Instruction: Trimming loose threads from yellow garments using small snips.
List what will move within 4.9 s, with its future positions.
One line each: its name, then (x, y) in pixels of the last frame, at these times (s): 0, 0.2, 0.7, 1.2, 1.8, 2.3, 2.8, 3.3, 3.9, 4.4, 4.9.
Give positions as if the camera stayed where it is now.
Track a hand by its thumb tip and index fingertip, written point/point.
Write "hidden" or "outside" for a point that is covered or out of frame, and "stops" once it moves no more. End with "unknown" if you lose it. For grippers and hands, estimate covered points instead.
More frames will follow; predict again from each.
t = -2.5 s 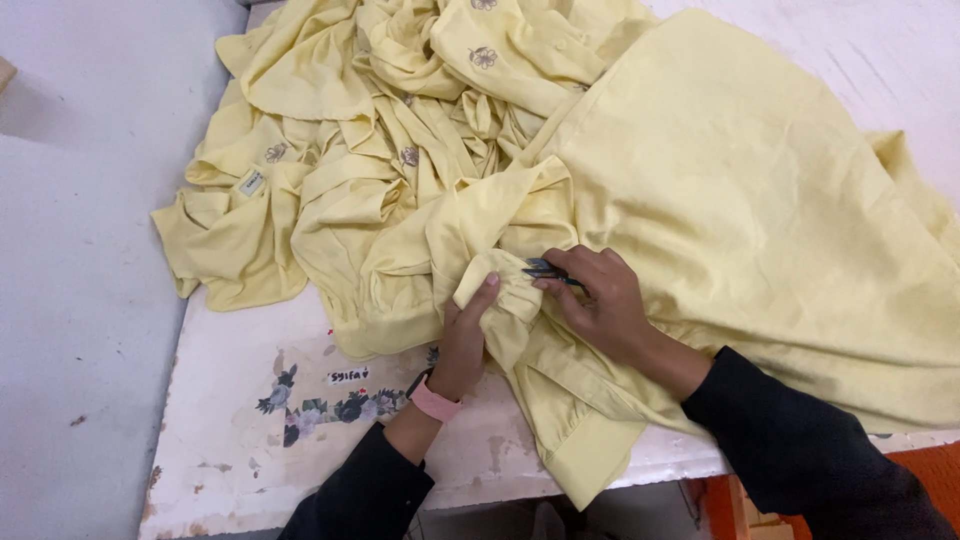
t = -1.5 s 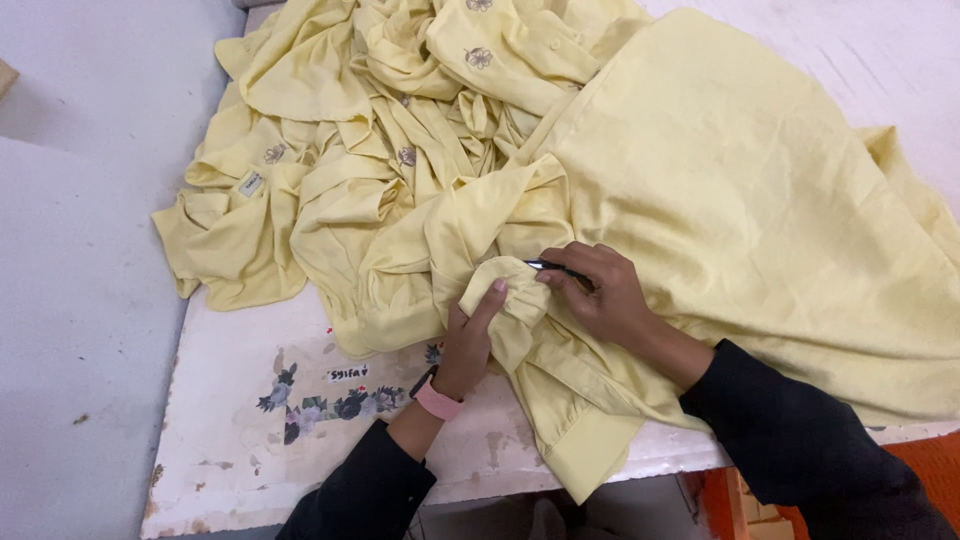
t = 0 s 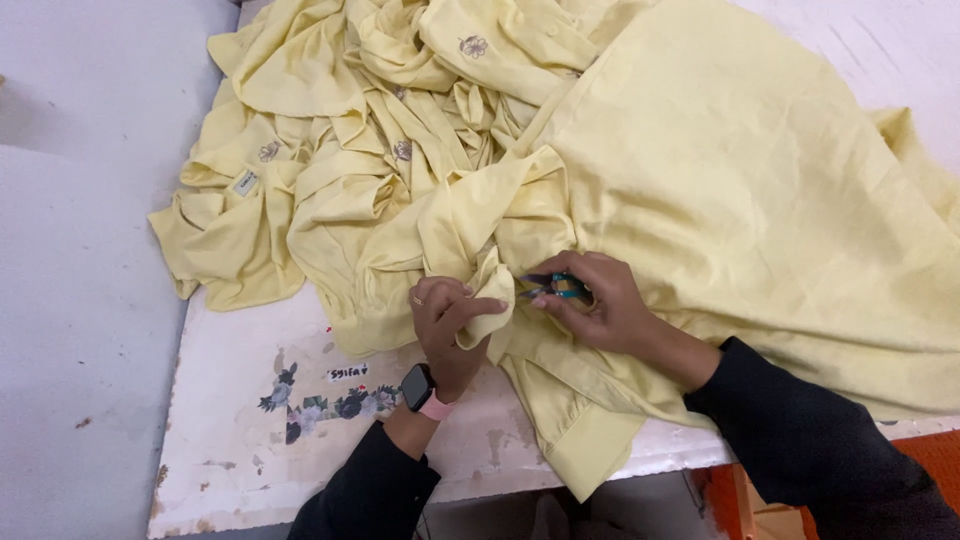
small teal and black thread snips: (555, 287) (550, 287) (566, 278) (571, 283) (556, 282) (562, 271) (567, 271) (577, 278) (537, 288) (571, 290) (565, 316)
left hand: (505, 299)/(502, 306) (511, 302)/(509, 307) (516, 315)/(523, 314) (528, 322)/(532, 315) (496, 263)/(500, 256) (514, 276)/(518, 287) (514, 288)/(508, 288) (497, 300)/(500, 300) (501, 297)/(503, 305) (517, 305)/(508, 316) (476, 279)/(483, 302)
right hand: (528, 295)/(533, 268) (528, 293)/(531, 270) (529, 297)/(535, 263) (535, 289)/(537, 288) (532, 304)/(545, 264) (533, 273)/(541, 255) (537, 280)/(541, 253) (536, 291)/(539, 262) (528, 292)/(523, 274) (533, 292)/(527, 276) (522, 334)/(530, 309)

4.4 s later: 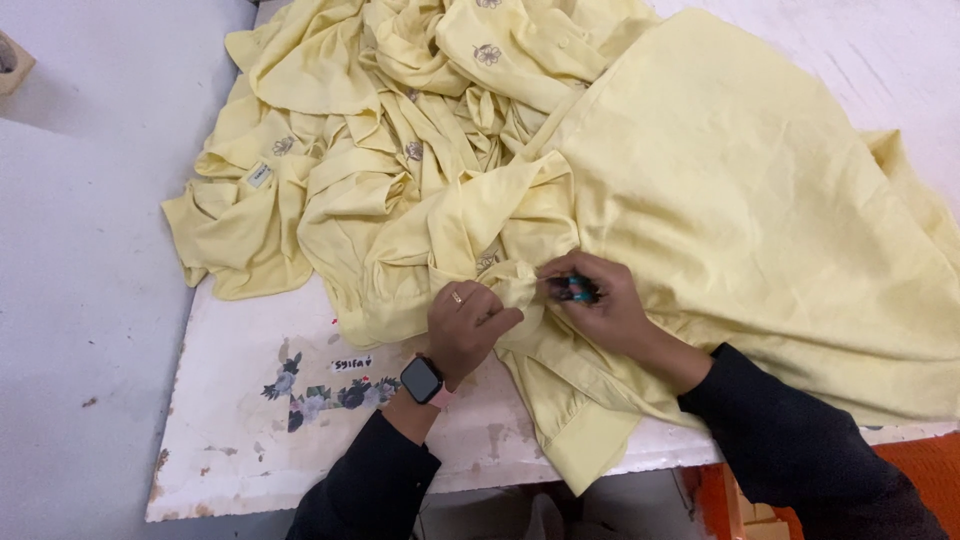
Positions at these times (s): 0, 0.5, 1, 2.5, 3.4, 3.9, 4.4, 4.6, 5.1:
small teal and black thread snips: (574, 288) (568, 312) (554, 284) (551, 287) (556, 283) (573, 291) (556, 282) stops
left hand: (521, 301)/(512, 312) (483, 276)/(489, 298) (490, 289)/(496, 305) (501, 294)/(504, 308) (511, 291)/(508, 301) (517, 288)/(519, 301) (509, 287)/(514, 298) stops
right hand: (538, 289)/(533, 273) (526, 329)/(535, 305) (533, 292)/(532, 266) (529, 294)/(530, 271) (536, 285)/(535, 270) (535, 291)/(536, 268) (531, 287)/(535, 269) (532, 289)/(536, 271) (532, 294)/(532, 276)

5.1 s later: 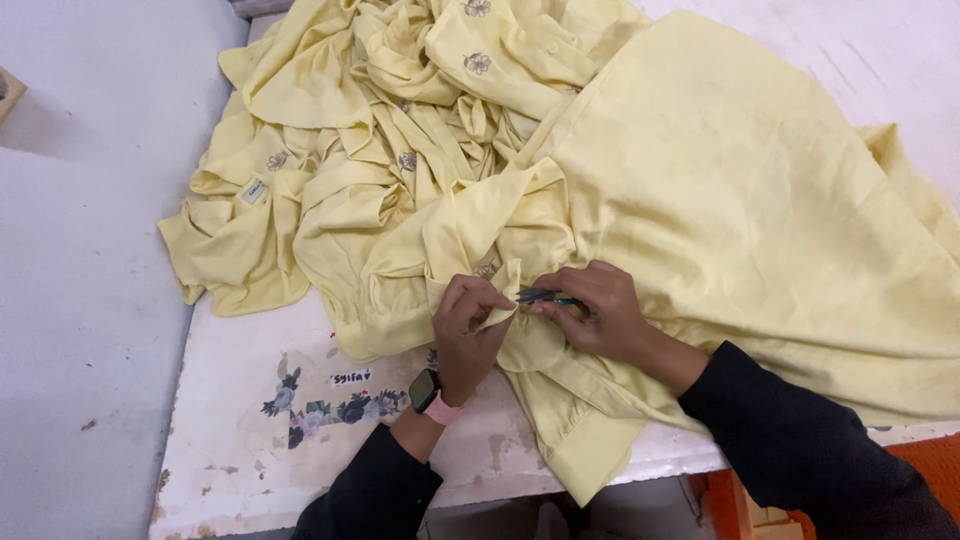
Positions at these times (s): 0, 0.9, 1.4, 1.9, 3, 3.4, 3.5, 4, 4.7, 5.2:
small teal and black thread snips: (552, 297) (561, 284) (558, 290) (552, 287) (580, 271) (587, 271) (586, 273) (605, 258) (558, 297) (552, 302)
left hand: (511, 297)/(511, 305) (515, 286)/(509, 280) (518, 280)/(529, 277) (514, 283)/(521, 280) (520, 297)/(527, 291) (519, 283)/(516, 271) (534, 302)/(518, 281) (539, 310)/(512, 314) (527, 309)/(526, 312) (534, 322)/(514, 320)
right hand: (532, 303)/(531, 285) (538, 289)/(538, 271) (537, 292)/(536, 276) (540, 291)/(537, 278) (547, 279)/(553, 262) (550, 271)/(551, 279) (548, 277)/(552, 282) (552, 264)/(563, 239) (541, 304)/(546, 293) (538, 309)/(543, 297)

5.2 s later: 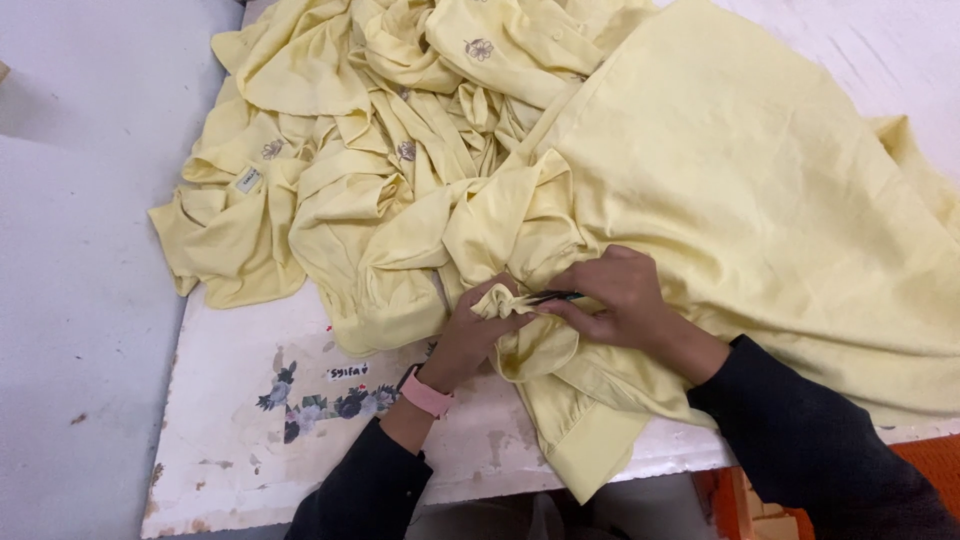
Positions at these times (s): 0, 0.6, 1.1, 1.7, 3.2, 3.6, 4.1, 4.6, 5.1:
small teal and black thread snips: (555, 295) (541, 303) (549, 298) (552, 294) (585, 272) (580, 281) (573, 299) (618, 244) (632, 236)
left hand: (536, 316)/(515, 314) (547, 315)/(521, 319) (532, 303)/(522, 299) (530, 300)/(522, 299) (510, 281)/(488, 267) (447, 247)/(455, 262) (527, 299)/(523, 283) (474, 265)/(419, 252) (531, 297)/(510, 279)
right hand: (540, 303)/(546, 290) (546, 301)/(546, 297) (543, 302)/(550, 287) (545, 296)/(551, 287) (544, 280)/(541, 273) (540, 287)/(535, 285) (535, 305)/(537, 304) (591, 228)/(586, 239) (586, 237)/(602, 230)

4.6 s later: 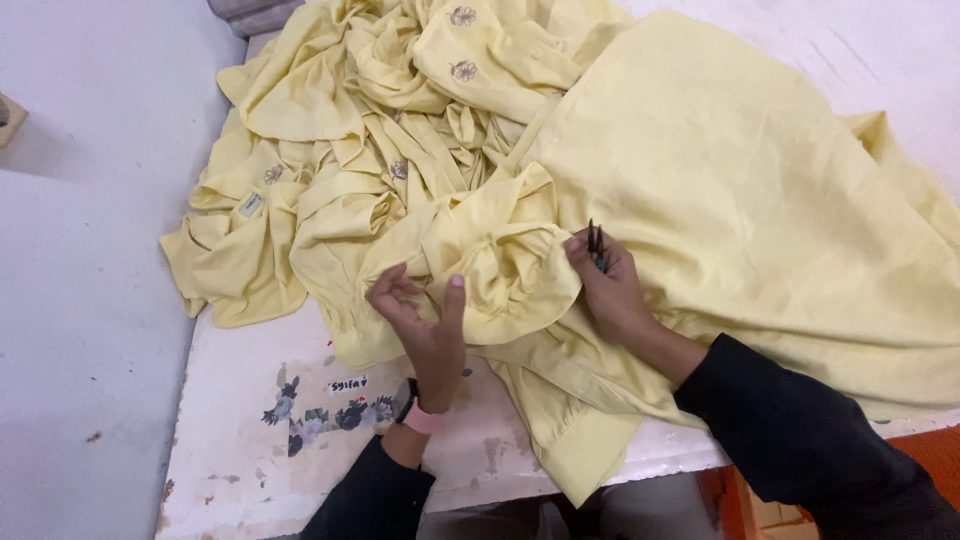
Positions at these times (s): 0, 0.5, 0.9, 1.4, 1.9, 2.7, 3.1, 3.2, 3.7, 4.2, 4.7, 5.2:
small teal and black thread snips: (597, 251) (610, 242) (583, 300) (544, 317) (533, 329) (726, 514) (893, 463) (843, 445) (617, 424) (617, 419) (405, 447) (471, 453)
yellow long-sleeved shirt: (690, 233) (691, 234) (684, 237) (679, 235) (692, 241) (710, 263) (668, 347) (670, 364) (622, 334) (603, 333) (589, 349) (613, 328)
left hand: (457, 276)/(404, 266) (512, 304)/(492, 289) (504, 314)/(525, 289) (510, 310)/(483, 303) (505, 311)/(485, 287) (258, 248)/(223, 221) outside (70, 528)/(54, 493) (434, 440)/(421, 430) (338, 441)/(349, 430) (333, 455)/(326, 447) (422, 427)/(420, 418)
right hand: (570, 236)/(566, 247) (565, 245)/(581, 238) (532, 291)/(543, 282) (519, 300)/(506, 293) (531, 313)/(516, 300) (688, 432)/(682, 425) (834, 403)/(834, 407) (780, 399)/(783, 398) (600, 423)/(593, 401) (590, 422)/(591, 390) (417, 456)/(432, 454) (454, 470)/(466, 441)

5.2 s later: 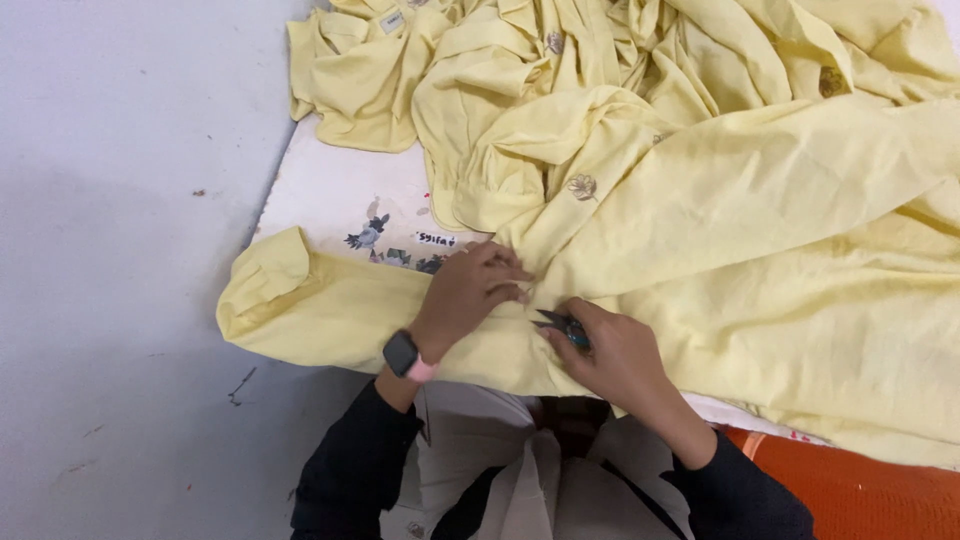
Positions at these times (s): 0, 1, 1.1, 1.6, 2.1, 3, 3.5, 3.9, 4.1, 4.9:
small teal and black thread snips: (566, 327) (525, 274) (523, 273) (517, 272) (526, 271) (708, 372) outside outside outside outside
yellow long-sleeved shirt: (735, 270) (739, 278) (733, 276) (736, 278) (734, 279) (768, 290) (839, 305) (848, 267) (710, 166) (626, 188)
left hand: (527, 289)/(524, 281) (495, 261)/(492, 270) (495, 263)/(495, 269) (503, 268)/(507, 264) (495, 270)/(496, 266) (555, 377)/(550, 332) (607, 356)/(597, 313) (391, 176)/(410, 155) (223, 23)/(230, 4) (607, 234)/(605, 201)
right hand: (547, 335)/(561, 317) (532, 283)/(543, 277) (530, 287)/(543, 281) (527, 286)/(540, 284) (531, 286)/(547, 276) (659, 359)/(672, 344) outside outside outside outside

